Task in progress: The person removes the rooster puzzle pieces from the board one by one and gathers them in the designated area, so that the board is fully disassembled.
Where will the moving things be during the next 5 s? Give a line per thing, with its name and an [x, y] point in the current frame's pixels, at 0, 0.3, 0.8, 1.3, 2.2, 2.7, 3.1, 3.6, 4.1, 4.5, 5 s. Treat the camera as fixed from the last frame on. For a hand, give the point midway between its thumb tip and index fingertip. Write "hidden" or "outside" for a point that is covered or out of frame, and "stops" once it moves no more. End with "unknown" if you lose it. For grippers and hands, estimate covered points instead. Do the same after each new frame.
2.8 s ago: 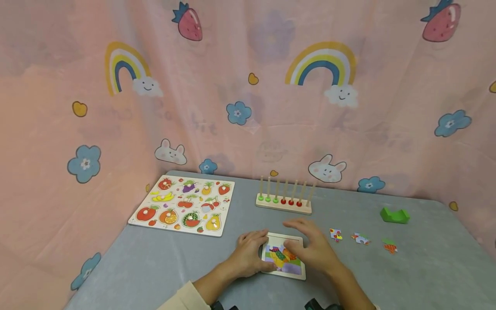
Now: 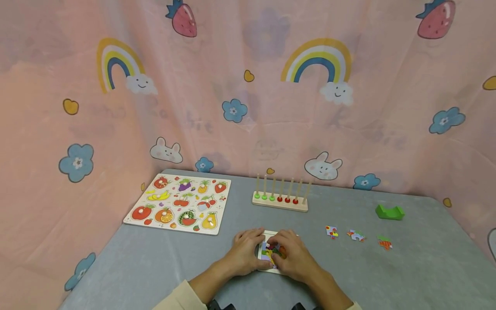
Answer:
lavender, magenta and green puzzle piece: [267, 250] [267, 250] [271, 244] [293, 232] [338, 234] [339, 243] [337, 250] [337, 254] [337, 255] stops
right hand: [277, 249] [276, 249] [279, 242] [300, 232] [344, 233] [346, 242] [343, 246] [342, 250] [342, 253] [345, 244] [341, 230]

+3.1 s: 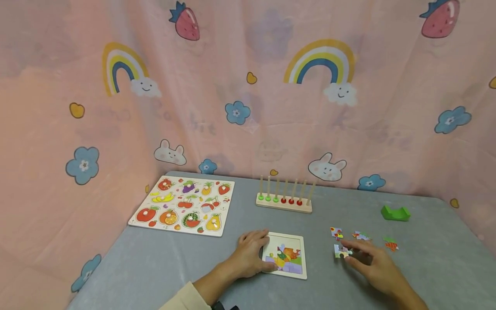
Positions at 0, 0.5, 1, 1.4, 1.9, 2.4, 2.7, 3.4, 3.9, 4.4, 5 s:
right hand: [348, 248] [347, 252] [347, 254] [350, 246] [346, 232] [322, 223] [306, 225] [289, 240] [288, 250] [290, 248] [291, 247]

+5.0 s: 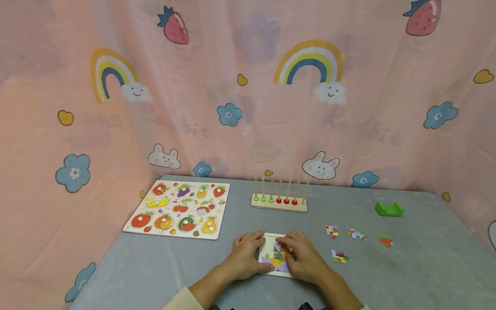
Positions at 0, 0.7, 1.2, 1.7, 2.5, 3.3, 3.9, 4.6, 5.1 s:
green, orange and blue centre puzzle piece: [279, 251] [279, 250] [283, 242] [305, 238] [346, 242] [364, 254] [365, 256] hidden hidden
right hand: [287, 247] [285, 247] [292, 237] [313, 232] [353, 239] [369, 249] [370, 252] [351, 235] [323, 228]

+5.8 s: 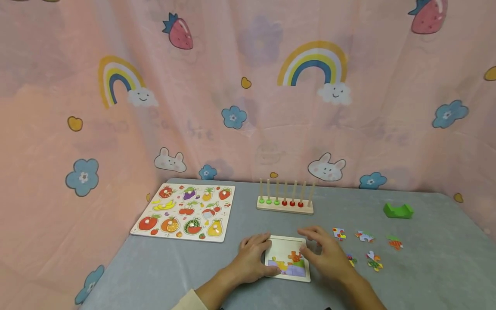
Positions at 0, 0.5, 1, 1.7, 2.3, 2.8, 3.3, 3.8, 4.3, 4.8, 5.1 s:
orange puzzle piece with green edge: [295, 257] [295, 257] [295, 257] [295, 256] [294, 256] [294, 251] [311, 241] [340, 237] [370, 244] [393, 252] [401, 257]
right hand: [304, 238] [299, 249] [299, 254] [300, 255] [302, 256] [303, 248] [322, 238] [351, 237] [379, 243] [401, 249] [409, 255]

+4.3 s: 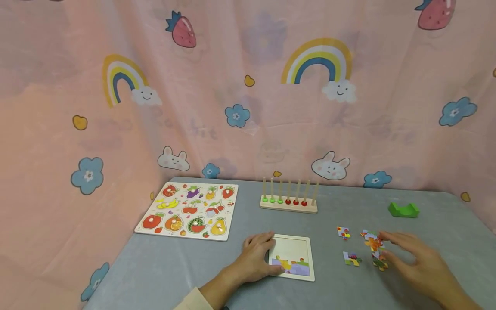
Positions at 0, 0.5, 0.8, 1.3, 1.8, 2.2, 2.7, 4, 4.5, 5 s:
orange puzzle piece with green edge: [375, 244] [399, 252] [407, 257] [405, 264] [407, 265] stops
right hand: [385, 243] [407, 249] [415, 255] [417, 261] [417, 256] [403, 243] [371, 236] [302, 236] [288, 244] [286, 254]

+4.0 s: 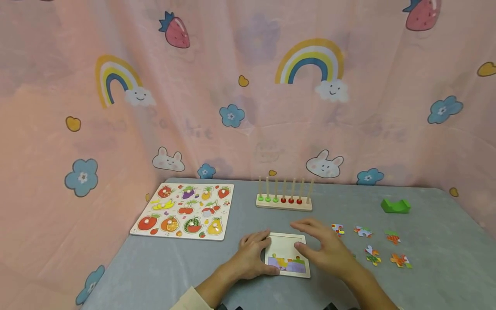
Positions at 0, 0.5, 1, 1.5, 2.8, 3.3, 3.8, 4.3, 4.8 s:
lavender and yellow corner puzzle piece: [274, 261] [274, 261] [274, 261] [274, 261] [273, 259] [287, 253] [310, 253] [332, 259] [352, 266]
right hand: [298, 233] [284, 242] [282, 252] [283, 257] [282, 253] [295, 250] [319, 251] [340, 258] [358, 265]

